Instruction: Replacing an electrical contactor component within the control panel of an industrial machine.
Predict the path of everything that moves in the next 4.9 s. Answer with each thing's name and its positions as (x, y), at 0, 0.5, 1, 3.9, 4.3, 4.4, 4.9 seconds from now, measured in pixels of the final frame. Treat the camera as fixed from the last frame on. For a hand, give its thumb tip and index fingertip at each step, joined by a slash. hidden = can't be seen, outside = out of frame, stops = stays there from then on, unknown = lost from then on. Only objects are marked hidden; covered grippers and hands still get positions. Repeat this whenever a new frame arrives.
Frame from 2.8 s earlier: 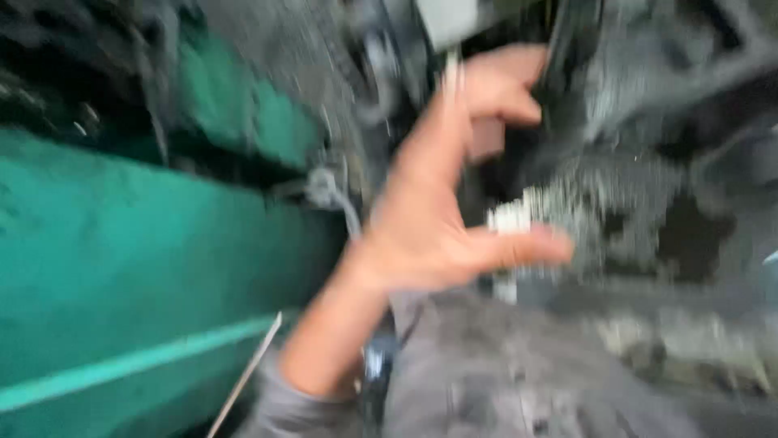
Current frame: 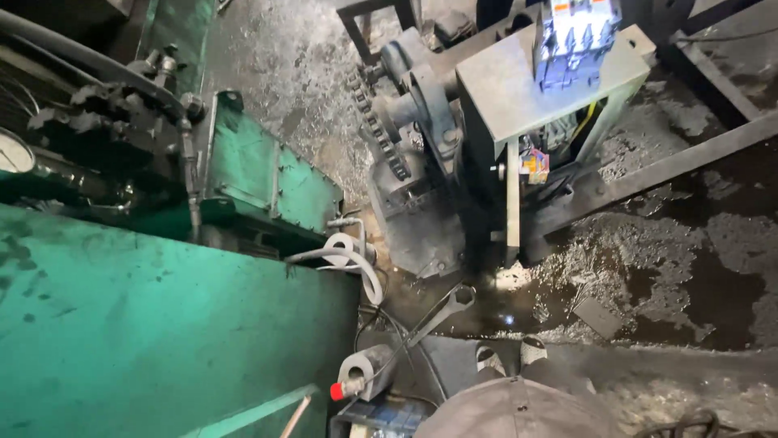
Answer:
blue and yellow screwdriver: hidden hidden hidden (574, 216) (562, 204) (558, 201) (554, 202)
grey metal panel door with switch: (513, 201) (513, 201) (513, 201) (524, 218) (522, 214) (520, 213) (516, 205)

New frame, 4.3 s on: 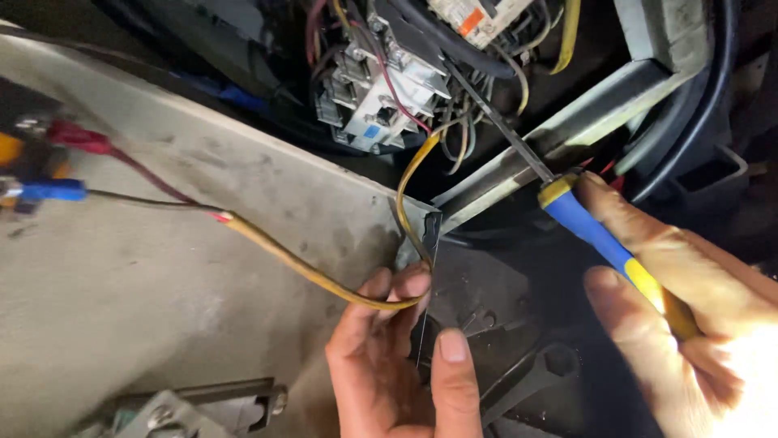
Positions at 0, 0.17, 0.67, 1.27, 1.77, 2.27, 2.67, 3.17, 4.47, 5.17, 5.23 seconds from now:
blue and yellow screwdriver: (564, 200) (549, 190) (532, 196) (532, 189) (519, 192) (538, 189) (523, 187) (538, 184) (544, 179) (577, 187) (580, 177)
grey metal panel door with switch: (182, 286) (184, 277) (177, 244) (150, 257) stops
left hand: (451, 328)/(378, 280) (447, 329)/(375, 283) (461, 339)/(385, 294) (476, 198)/(533, 167) (463, 160)/(503, 154) (492, 141)/(521, 146) (502, 144)/(539, 151) (504, 148)/(535, 150) (472, 158)/(532, 140) (506, 144)/(558, 157) (515, 145)/(563, 156)
right hand: (598, 273)/(603, 191) (586, 258)/(590, 185) (565, 265)/(566, 193) (530, 260)/(530, 177) (560, 297)/(601, 236) (592, 287)/(632, 264) (518, 254)/(554, 180) (513, 276)/(562, 174) (590, 285)/(606, 164) (587, 325)/(613, 253) (638, 307)/(659, 246)

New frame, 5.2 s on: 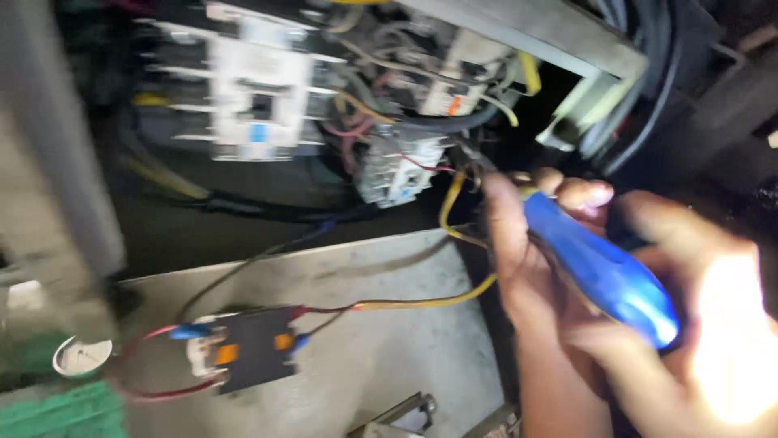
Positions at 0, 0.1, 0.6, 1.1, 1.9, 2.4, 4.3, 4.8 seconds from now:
blue and yellow screwdriver: (543, 214) (543, 208) (541, 196) (515, 201) (548, 186) (546, 182) (511, 199) (538, 199)
left hand: (486, 194)/(526, 189) (493, 191)/(531, 182) (502, 199)/(558, 159) (488, 204)/(543, 168) (515, 212)/(576, 189) (520, 206)/(566, 178) (472, 335)/(469, 290) (584, 242)/(521, 219)
right hand: (571, 314)/(581, 253) (593, 301)/(606, 245) (626, 294)/(654, 247) (553, 293)/(585, 236) (571, 273)/(587, 220) (636, 263)/(676, 241) (552, 227)/(516, 192) (563, 216)/(575, 208)

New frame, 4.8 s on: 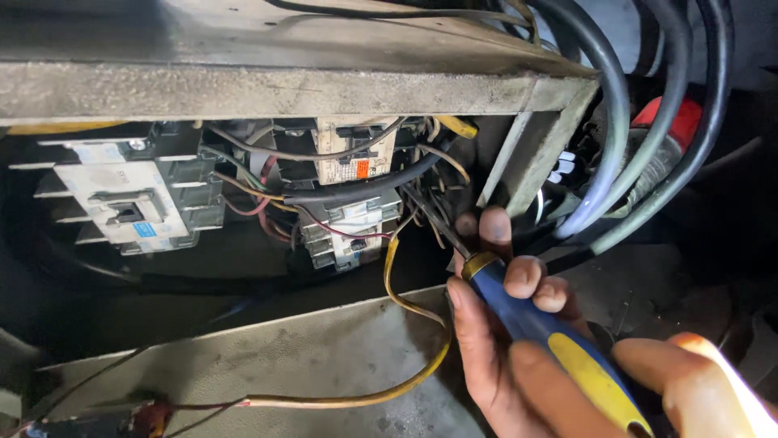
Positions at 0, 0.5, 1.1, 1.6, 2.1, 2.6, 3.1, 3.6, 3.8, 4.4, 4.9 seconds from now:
blue and yellow screwdriver: (489, 275) (490, 280) (480, 290) (487, 294) (460, 284) outside outside (287, 387) (282, 380) (240, 374) (299, 362)
left hand: (536, 342)/(469, 300) (438, 302)/(475, 248) (429, 313)/(487, 262) (434, 302)/(465, 244) (358, 319)/(413, 238) outside/(417, 328) outside/(323, 338) (283, 403)/(327, 318) (281, 401)/(324, 319) (226, 400)/(293, 321) (265, 391)/(320, 316)
right hand: (536, 293)/(540, 287) (471, 324)/(485, 276) (542, 353)/(517, 289) (544, 382)/(548, 351) (487, 355)/(512, 314) outside outside outside/(270, 402) outside/(262, 391) outside/(225, 375) (291, 435)/(325, 374)

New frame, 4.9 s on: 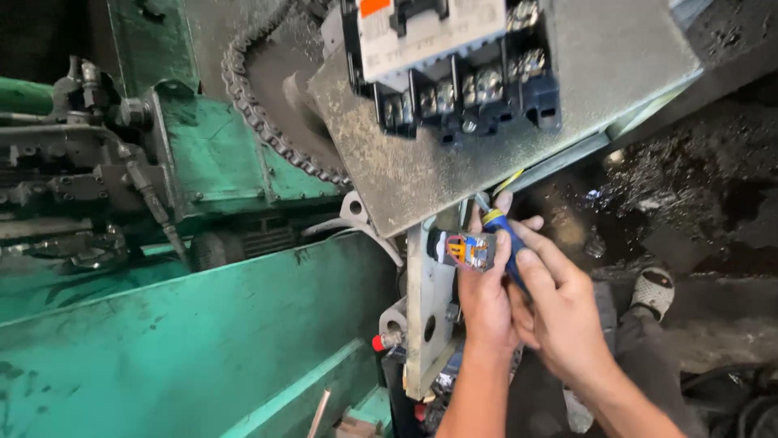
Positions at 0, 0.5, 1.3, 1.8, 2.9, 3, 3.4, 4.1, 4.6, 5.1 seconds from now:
blue and yellow screwdriver: (496, 224) (500, 219) (498, 223) (496, 226) (512, 233) (507, 230) (507, 223) (525, 232) (508, 225) (504, 220)
left hand: (503, 237)/(489, 199) (485, 251)/(509, 217) (488, 234)/(510, 215) (491, 238)/(518, 213) (482, 242)/(509, 214) (485, 243)/(515, 220) (481, 239)/(507, 218) (509, 235)/(525, 213) (489, 230)/(510, 200) (488, 227)/(508, 202)
right hand: (526, 257)/(505, 232) (499, 268)/(498, 221) (506, 267)/(518, 245) (500, 274)/(516, 245) (525, 273)/(529, 240) (519, 263)/(525, 228) (520, 258)/(525, 217) (534, 266)/(542, 229) (518, 261)/(511, 237) (515, 254)/(507, 248)

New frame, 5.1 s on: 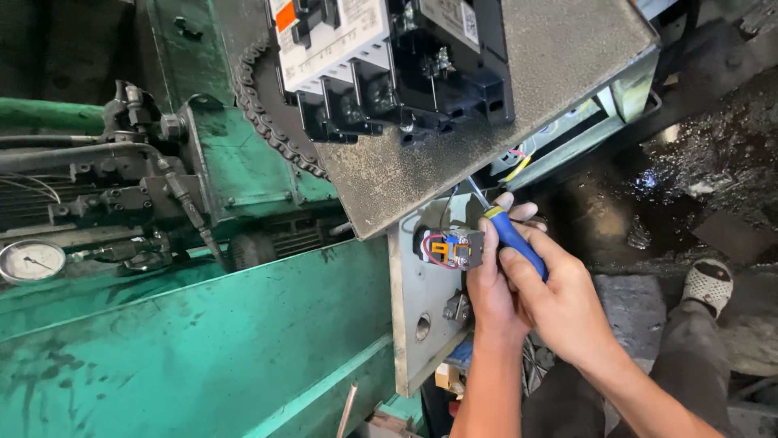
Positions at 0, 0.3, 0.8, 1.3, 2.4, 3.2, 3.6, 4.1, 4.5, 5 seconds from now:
blue and yellow screwdriver: (497, 219) (496, 222) (496, 221) (495, 226) (493, 229) (493, 222) (498, 226) (488, 227) (506, 258) (624, 302)
left hand: (481, 227)/(505, 199) (478, 229)/(509, 201) (480, 231)/(511, 222) (473, 232)/(513, 213) (469, 226)/(500, 211) (470, 230)/(495, 212) (491, 219)/(508, 199) (500, 224)/(501, 194) (485, 195)/(491, 159) (533, 187)/(518, 165)
right hand: (507, 255)/(502, 247) (500, 256)/(506, 224) (494, 259)/(514, 219) (506, 254)/(494, 252) (504, 261)/(493, 240) (488, 262)/(505, 226) (516, 270)/(514, 228) (500, 278)/(511, 227) (516, 314)/(527, 254) (633, 347)/(653, 296)

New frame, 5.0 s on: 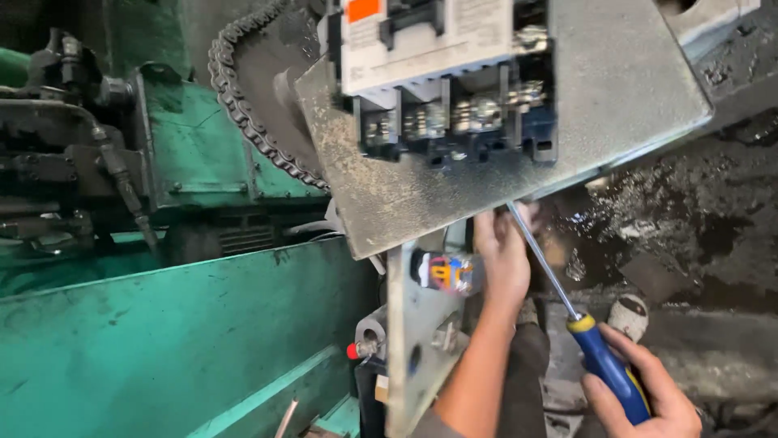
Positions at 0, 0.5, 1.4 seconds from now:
blue and yellow screwdriver: (585, 331) (603, 309) (559, 287)
left hand: (513, 214)/(499, 190) (551, 230)/(538, 183) (513, 225)/(504, 184)
right hand: (590, 374)/(610, 328) (612, 355)/(627, 309) (566, 328)/(583, 287)

